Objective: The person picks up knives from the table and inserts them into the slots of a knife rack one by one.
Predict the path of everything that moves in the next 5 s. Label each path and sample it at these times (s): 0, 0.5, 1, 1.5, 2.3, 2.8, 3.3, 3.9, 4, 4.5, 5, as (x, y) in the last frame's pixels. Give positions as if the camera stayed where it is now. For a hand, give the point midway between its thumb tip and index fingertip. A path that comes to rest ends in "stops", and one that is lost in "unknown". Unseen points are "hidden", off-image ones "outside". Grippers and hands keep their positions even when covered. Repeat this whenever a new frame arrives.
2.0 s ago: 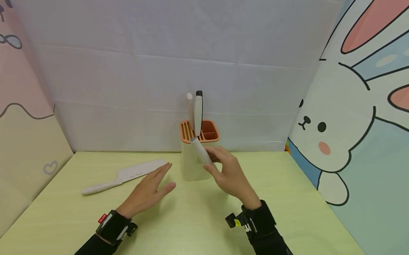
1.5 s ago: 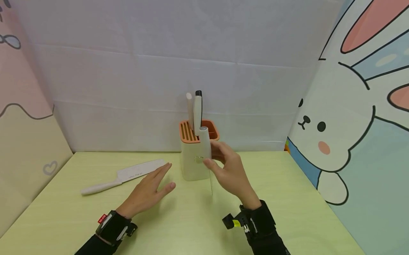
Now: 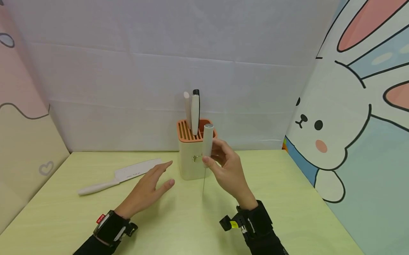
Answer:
white knife with metal-capped handle: (206, 154) (206, 154) (206, 154) (206, 154) (206, 154) (207, 154) (204, 152) (198, 151) (197, 151) (192, 131) (190, 111)
left hand: (172, 172) (181, 158) (196, 136) (207, 133) (209, 138) (210, 137) (208, 132) (201, 123) (200, 120) (195, 98) (192, 75)
right hand: (204, 150) (204, 150) (203, 149) (203, 151) (203, 151) (204, 150) (205, 149) (213, 159) (213, 160) (215, 166) (216, 172)

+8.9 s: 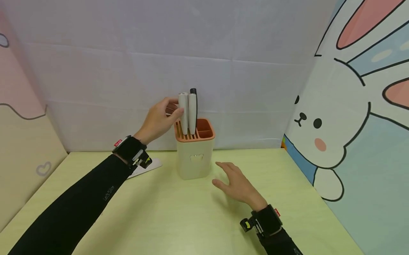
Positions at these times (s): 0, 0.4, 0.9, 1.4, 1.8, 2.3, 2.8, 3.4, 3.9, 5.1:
white broad-bladed cleaver: (137, 172) (137, 172) (137, 172) (137, 172) (137, 172) (124, 176) (125, 177) (124, 181) (128, 188) (153, 198)
left hand: (180, 106) (161, 122) (134, 150) (114, 171) (106, 181) (104, 188) (103, 189) (101, 193) (106, 200) (130, 206)

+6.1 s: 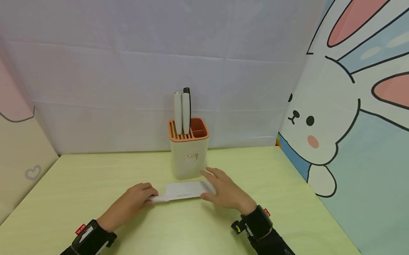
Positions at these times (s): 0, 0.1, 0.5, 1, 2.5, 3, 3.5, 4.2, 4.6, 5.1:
white broad-bladed cleaver: (171, 194) (174, 193) (186, 192) (195, 193) (196, 193) (204, 190) (204, 190) (206, 190) (205, 189) (207, 186)
left hand: (156, 202) (159, 200) (171, 198) (181, 197) (180, 191) (171, 173) (163, 166) (160, 164) unknown
right hand: (201, 183) (201, 183) (203, 182) (203, 182) (201, 184) (192, 188) (181, 193) (178, 198) (178, 197) (181, 194)

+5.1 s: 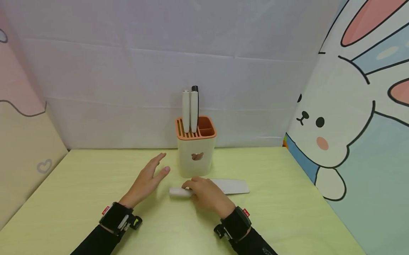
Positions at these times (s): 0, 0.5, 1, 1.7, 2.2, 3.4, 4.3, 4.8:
white broad-bladed cleaver: (219, 186) (211, 186) (207, 179) (209, 171) (208, 165) (214, 160) (219, 153) (216, 159)
right hand: (187, 192) (190, 181) (196, 174) (200, 164) (202, 157) (207, 151) stops

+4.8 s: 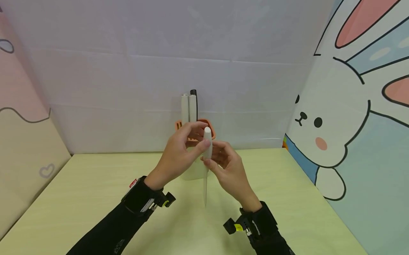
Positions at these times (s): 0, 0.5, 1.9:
white broad-bladed cleaver: (207, 162) (207, 162) (191, 131)
left hand: (207, 134) (210, 137) (192, 95)
right hand: (206, 153) (206, 153) (212, 142)

